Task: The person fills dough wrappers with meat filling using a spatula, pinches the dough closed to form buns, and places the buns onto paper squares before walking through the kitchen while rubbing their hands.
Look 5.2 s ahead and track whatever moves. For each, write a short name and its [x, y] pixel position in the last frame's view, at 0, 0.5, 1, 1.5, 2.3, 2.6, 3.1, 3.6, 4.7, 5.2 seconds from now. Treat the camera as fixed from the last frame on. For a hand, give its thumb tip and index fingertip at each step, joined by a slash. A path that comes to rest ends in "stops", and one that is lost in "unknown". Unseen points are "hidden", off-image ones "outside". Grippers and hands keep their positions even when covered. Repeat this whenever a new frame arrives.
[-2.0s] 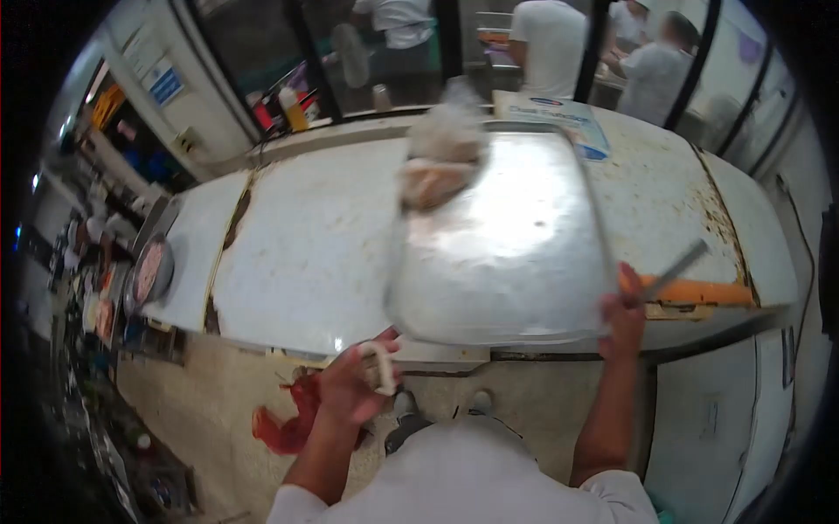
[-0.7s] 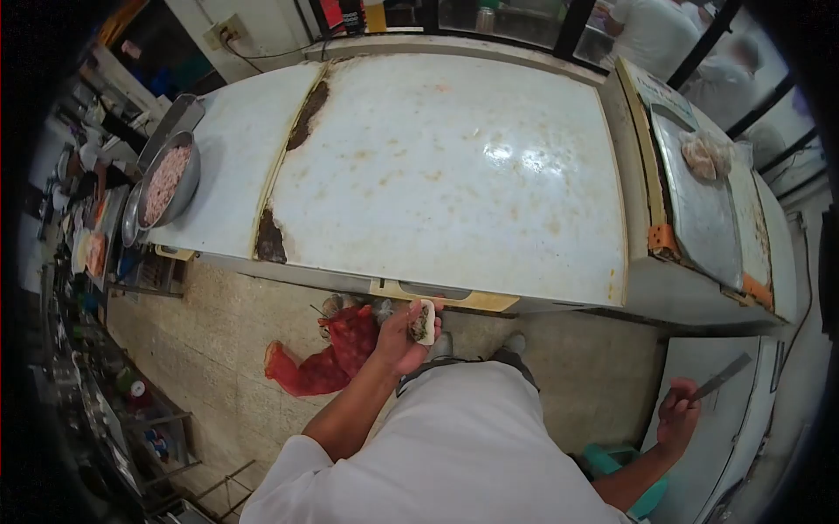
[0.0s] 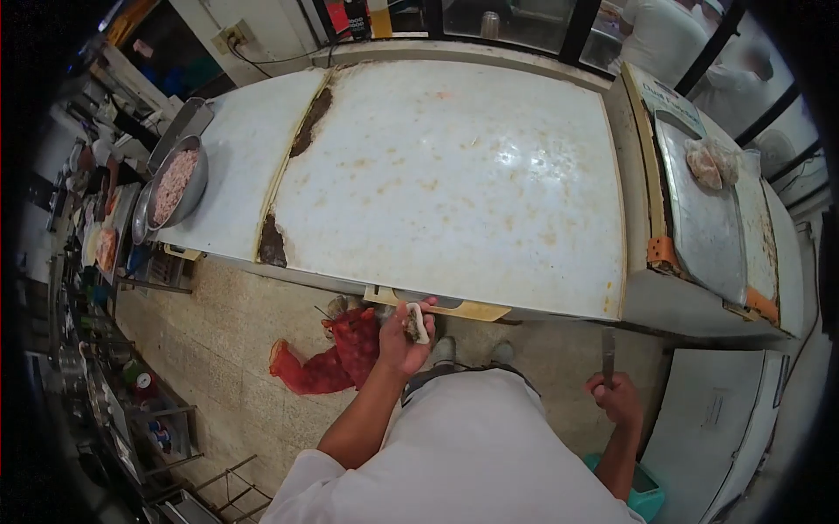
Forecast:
filled dough wrapper (bun): [416, 324] [409, 291] [397, 119] [381, 110] [389, 148] [392, 182] [415, 318] [422, 319] [394, 241] [394, 256]
flat metal spatula: [608, 358] [612, 366] [563, 257] hidden hidden [552, 232] [554, 352] [513, 370] hidden hidden
white chest freezer lid with yellow handle: [448, 177] [475, 162] [570, 97] [550, 97] [486, 97] [475, 111] [438, 184] [438, 182] [466, 129] [452, 138]
scoop of minced meat filling: hidden hidden hidden hidden hidden hidden [521, 337] [475, 350] hidden hidden
left hand: [397, 301]/[422, 304] [375, 268]/[421, 249] [347, 64]/[438, 65] [334, 46]/[405, 59] [343, 81]/[403, 95] [330, 122]/[408, 124] [382, 291]/[428, 284] [396, 293]/[433, 294] [296, 191]/[420, 182] [297, 207]/[418, 198]
right hand: [596, 389]/[587, 391] [607, 393]/[598, 393] [592, 286]/[587, 281] [551, 229]/[551, 227] [559, 231]/[556, 232] [569, 235]/[564, 232] [577, 366]/[573, 358] [542, 385]/[538, 376] [547, 221]/[544, 207] [536, 221]/[536, 207]

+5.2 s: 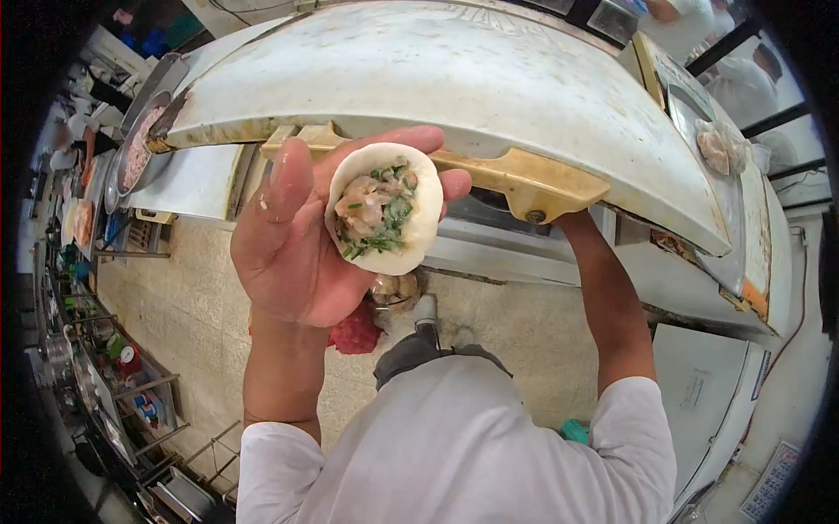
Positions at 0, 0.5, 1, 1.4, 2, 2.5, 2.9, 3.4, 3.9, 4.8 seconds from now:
filled dough wrapper (bun): [383, 208] [388, 233] [404, 284] [401, 331] [289, 448] [235, 474] [190, 456] [145, 425] [127, 426] [112, 423]
flat metal spatula: hidden hidden [527, 326] [492, 338] [321, 436] [230, 453] [185, 418] [151, 408] [130, 395] [125, 418]
white chest freezer lid with yellow handle: [452, 79] [461, 91] [447, 131] [424, 125] [424, 125] [424, 125] hidden hidden hidden hidden
scoop of minced meat filling: hidden hidden [495, 312] [430, 334] [283, 453] hidden hidden hidden hidden hidden
left hand: [252, 143]/[416, 135] [292, 176]/[417, 169] [375, 255]/[421, 260] [366, 306]/[408, 306] [262, 444]/[275, 436] [227, 477]/[227, 468] [183, 457]/[183, 445] [143, 430]/[140, 418] [125, 428]/[123, 420] [116, 432]/[111, 421]
right hand: [534, 179]/[534, 164] [564, 205]/[565, 196] [557, 354]/[550, 348] [521, 372]/[512, 363] [344, 457]/[330, 454] [229, 467]/[222, 463] [177, 438]/[172, 427] [144, 417]/[140, 409] [123, 406]/[121, 400] [113, 410]/[114, 408]

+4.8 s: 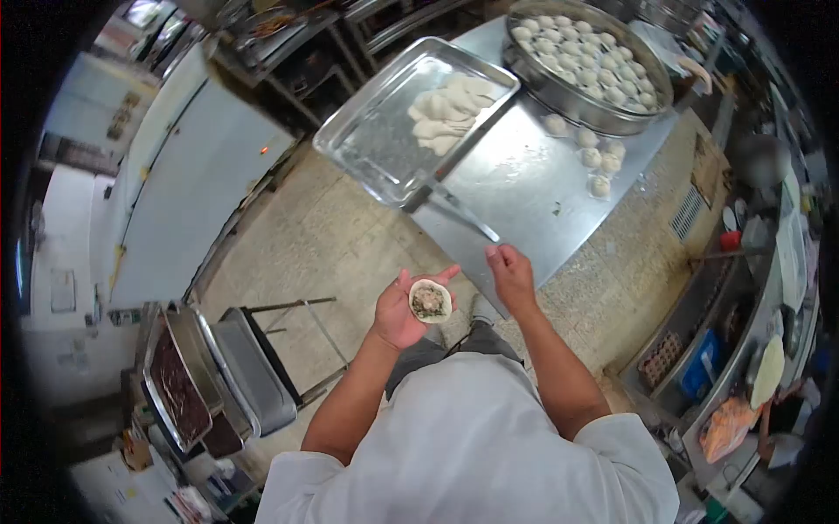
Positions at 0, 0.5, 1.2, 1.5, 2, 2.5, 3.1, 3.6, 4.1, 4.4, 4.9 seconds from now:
filled dough wrapper (bun): [430, 301] [460, 300] [472, 344] [553, 322] [705, 259] [730, 166] [721, 104] [720, 91] [725, 91] stops
left hand: [400, 268]/[445, 278] [454, 276]/[476, 281] [472, 337]/[489, 329] [555, 298]/[574, 309] [700, 229]/[713, 248] [728, 149]/[735, 167] [716, 91]/[720, 100] [713, 78]/[718, 86] stops
right hand: [486, 250]/[489, 257] [548, 321]/[552, 322] [547, 385]/[546, 390] [628, 347]/[626, 349] [703, 277]/[703, 278] [735, 183]/[734, 187] [710, 91]/[705, 88] [712, 89]/[707, 85] [714, 87]/[712, 90] [711, 89]/[710, 97] [710, 77]/[707, 83]

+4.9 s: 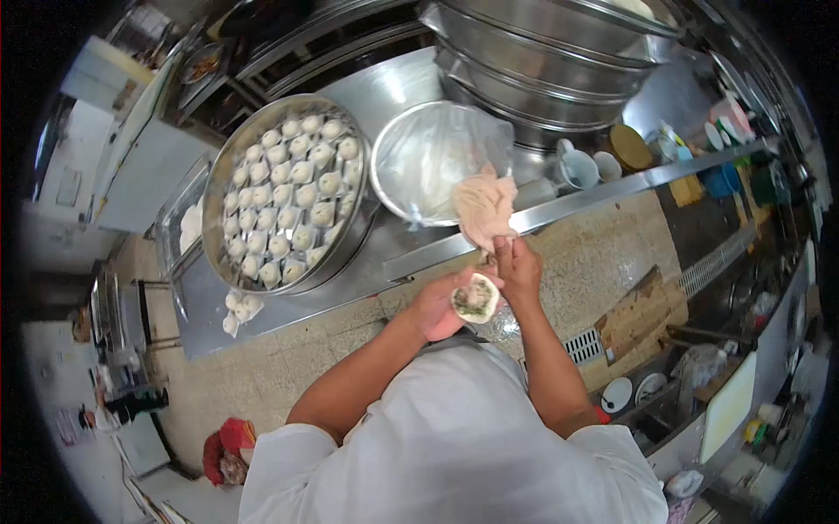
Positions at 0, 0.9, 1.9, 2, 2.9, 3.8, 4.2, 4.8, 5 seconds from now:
filled dough wrapper (bun): [475, 297] [325, 323] [246, 344] [251, 341] [255, 333] stops
left hand: [459, 262]/[494, 278] [315, 310]/[327, 296] [244, 348]/[241, 327] [250, 347]/[247, 325] [259, 337]/[261, 305] [256, 330]/[260, 312] [249, 333]/[256, 314] [259, 335]/[266, 316] [250, 329]/[257, 315]
right hand: [498, 239]/[501, 247] [400, 286]/[410, 289] [258, 343]/[261, 341] [263, 340]/[267, 337] [249, 319]/[255, 315] [251, 319]/[255, 317] [255, 323]/[258, 320] stops

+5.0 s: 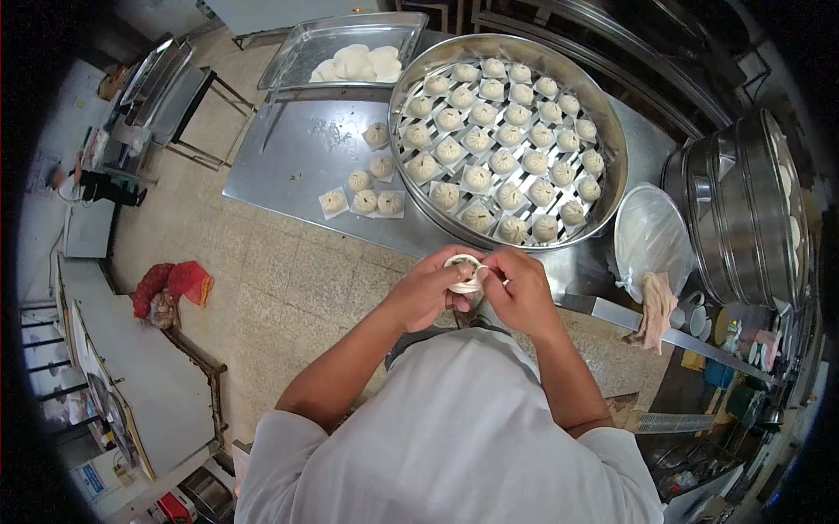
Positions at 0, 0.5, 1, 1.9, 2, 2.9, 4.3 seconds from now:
filled dough wrapper (bun): [464, 272] [461, 284] [461, 277] [453, 283] [455, 283] [346, 254] [285, 154]
left hand: [467, 271]/[479, 258] [464, 286]/[478, 273] [447, 237]/[474, 265] [451, 251]/[466, 269] [451, 254]/[463, 264] [335, 219]/[370, 238] [286, 131]/[295, 146]
right hand: [484, 275]/[488, 269] [477, 279]/[482, 274] [478, 276]/[479, 270] [470, 279]/[472, 276] [470, 279]/[472, 276] [354, 260]/[350, 247] [375, 129]/[380, 126]

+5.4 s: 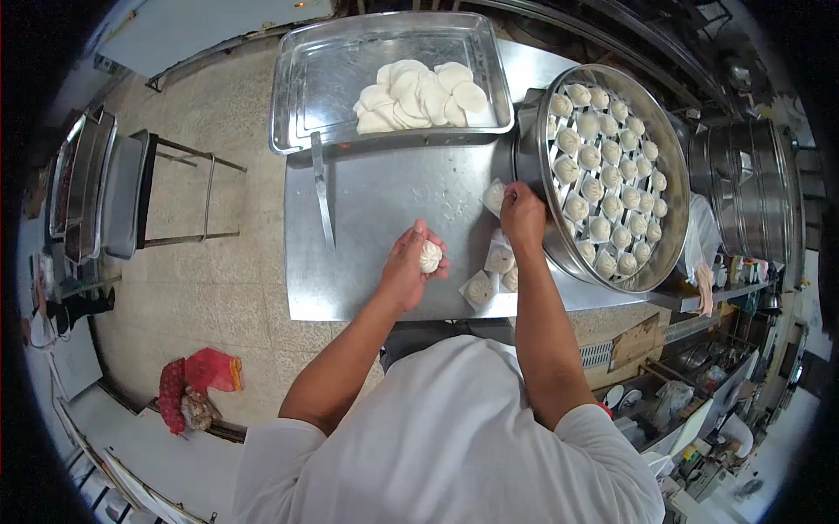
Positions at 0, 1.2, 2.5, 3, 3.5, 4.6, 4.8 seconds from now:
filled dough wrapper (bun): hidden [432, 254] [434, 246] [442, 245] [443, 236] [481, 253] [492, 263]
small paper square: hidden hidden hidden hidden [512, 212] [535, 237] [535, 237]
right hand: [512, 193]/[511, 190] [512, 197]/[512, 195] [520, 193]/[519, 192] [509, 191]/[510, 190] [517, 196]/[513, 202] [492, 266]/[499, 255] [510, 294]/[527, 255]

